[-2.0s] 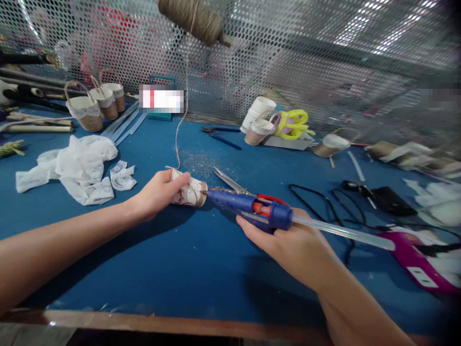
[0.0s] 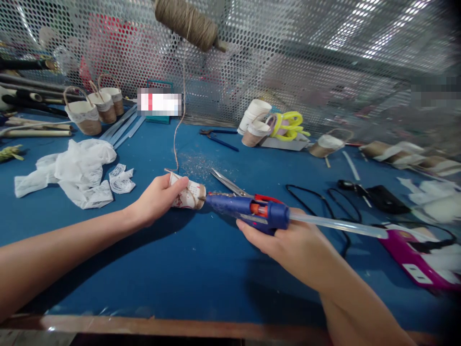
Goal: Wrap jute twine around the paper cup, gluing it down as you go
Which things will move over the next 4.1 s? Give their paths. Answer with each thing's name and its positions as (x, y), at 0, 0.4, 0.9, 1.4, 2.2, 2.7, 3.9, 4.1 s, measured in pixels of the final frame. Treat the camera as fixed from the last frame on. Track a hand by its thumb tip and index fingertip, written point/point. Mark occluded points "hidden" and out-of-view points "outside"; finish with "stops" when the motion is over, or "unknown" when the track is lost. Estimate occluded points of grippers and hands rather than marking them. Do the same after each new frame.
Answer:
blue hot glue gun: (251, 210) (246, 201) (250, 202) (250, 205) (247, 200) (251, 204) (258, 162) (249, 163)
jute twine strand: (177, 130) (178, 131) (177, 130) (177, 129) (178, 129) (177, 129) (170, 111) (175, 111)
left hand: (191, 178)/(193, 190) (191, 181)/(191, 193) (192, 180)/(193, 190) (191, 179)/(193, 190) (192, 180)/(191, 191) (191, 181)/(192, 191) (190, 178)/(193, 181) (189, 182)/(193, 184)
right hand: (267, 222)/(239, 220) (236, 210)/(249, 231) (237, 214)/(255, 235) (256, 216)/(236, 221) (241, 212)/(243, 224) (241, 214)/(253, 230) (251, 162)/(249, 169) (248, 160)/(244, 158)

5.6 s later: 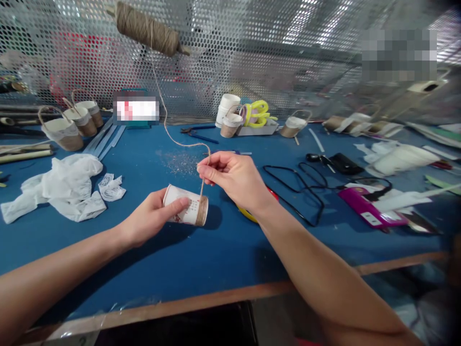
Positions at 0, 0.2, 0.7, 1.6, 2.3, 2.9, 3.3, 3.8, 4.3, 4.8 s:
white paper cup with twine band: (187, 207) (187, 206) (186, 205) (186, 204) (185, 202) (173, 192) (174, 191) (176, 189) (178, 196) (182, 208)
jute twine strand: (170, 136) (176, 133) (172, 131) (171, 131) (167, 132) (167, 132) (166, 128) (160, 124) (161, 123) (158, 130)
left hand: (191, 198)/(192, 201) (191, 198)/(192, 200) (190, 199)/(193, 199) (191, 200)/(193, 200) (189, 199)/(191, 197) (173, 181)/(181, 180) (175, 181)/(181, 180) (174, 179)/(182, 183) (185, 195)/(187, 196) (188, 199)/(186, 215)
right hand: (196, 168)/(198, 169) (196, 170)/(199, 170) (192, 175)/(197, 173) (194, 177)/(198, 175) (189, 185)/(193, 182) (189, 185)/(193, 186) (187, 196)/(194, 190) (194, 175)/(199, 188) (198, 172)/(196, 180) (186, 197)/(179, 195)

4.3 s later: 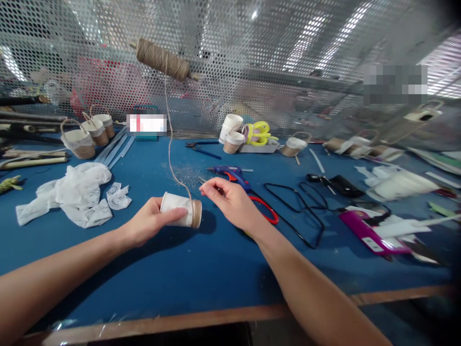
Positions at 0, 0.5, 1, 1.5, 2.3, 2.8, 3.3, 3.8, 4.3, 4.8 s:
white paper cup with twine band: (181, 210) (185, 222) (179, 220) (171, 205) (175, 201) stops
blue hot glue gun: (232, 174) (232, 174) (232, 174) (230, 173) (226, 196) (225, 202) (224, 207) stops
jute twine strand: (171, 142) (167, 148) (166, 147) (159, 142) (165, 142) (165, 145) stops
left hand: (188, 209)/(189, 211) (191, 214)/(188, 229) (187, 208)/(182, 222) (177, 191)/(178, 205) (181, 189)/(181, 202) stops
right hand: (202, 189)/(199, 196) (189, 211)/(183, 209) (185, 212)/(174, 210) (229, 170)/(230, 167) (217, 208)/(223, 216) (217, 215)/(219, 222) (221, 214)/(217, 222) (222, 214)/(217, 224) (226, 213)/(220, 223) (224, 214)/(222, 224)

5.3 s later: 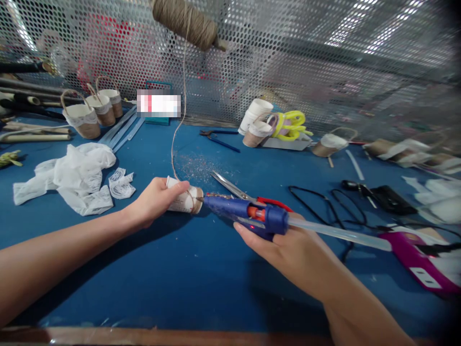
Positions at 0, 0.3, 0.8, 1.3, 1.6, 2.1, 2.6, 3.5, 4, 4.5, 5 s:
blue hot glue gun: (249, 214) (249, 216) (250, 211) (244, 204) (248, 208) (250, 216) (249, 209) (250, 214) (249, 218) (251, 214) (247, 205)
right hand: (250, 217)/(238, 230) (248, 217)/(239, 230) (261, 224)/(234, 223) (254, 217)/(230, 217) (266, 222)/(234, 219) (257, 227)/(238, 232) (267, 223)/(234, 221) (253, 225)/(238, 229) (245, 228)/(239, 235) (256, 228)/(235, 231) (262, 222)/(233, 221)

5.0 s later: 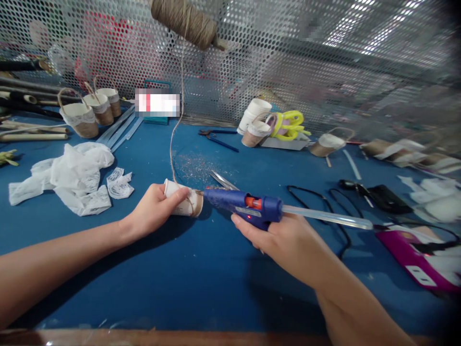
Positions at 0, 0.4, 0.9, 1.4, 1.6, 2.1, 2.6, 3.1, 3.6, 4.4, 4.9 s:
white paper cup with twine band: (183, 200) (184, 201) (185, 205) (186, 207) (195, 217) (188, 213) (193, 222) (194, 222) (194, 221) (186, 207) (185, 205)
blue hot glue gun: (246, 205) (245, 200) (267, 161) (255, 169) (260, 172) stops
jute twine strand: (174, 131) (175, 132) (179, 128) (178, 127) (178, 128) (184, 128) (181, 134) (184, 133) (184, 133) (192, 132) (191, 127)
left hand: (189, 189)/(189, 205) (190, 192)/(188, 208) (190, 198)/(191, 213) (192, 203)/(194, 216) (200, 216)/(194, 235) (198, 199)/(195, 214) (202, 210)/(202, 224) (204, 214)/(203, 228) (203, 218)/(200, 233) (193, 196)/(193, 205) (194, 194)/(194, 203)
right hand: (261, 222)/(231, 220) (232, 210)/(246, 232) (256, 170)/(262, 178) (254, 169)/(256, 173) (211, 182)/(203, 195) (215, 183)/(214, 185) (209, 187)/(209, 190) (207, 192)/(208, 195) (204, 200)/(204, 202) unknown

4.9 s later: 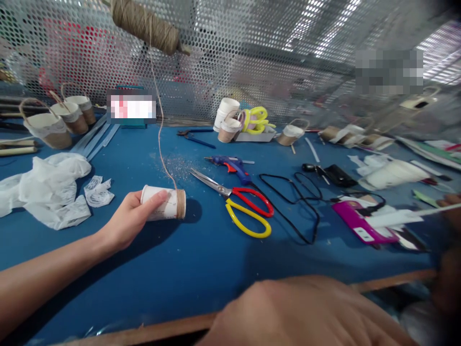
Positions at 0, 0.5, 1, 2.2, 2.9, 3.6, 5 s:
white paper cup with twine band: (164, 203) (166, 195) (176, 196) (167, 203) (166, 201) (165, 195) (165, 193)
blue hot glue gun: (232, 164) (232, 164) (232, 164) (232, 164) (232, 163) (220, 190) (220, 197)
jute twine strand: (160, 130) (163, 125) (163, 120) (146, 128) (145, 128) (142, 128) (143, 132)
left hand: (170, 192)/(173, 200) (174, 186)/(175, 195) (183, 199)/(189, 200) (177, 196)/(178, 203) (172, 191)/(174, 204) (169, 189)/(174, 201) (170, 184)/(176, 195)

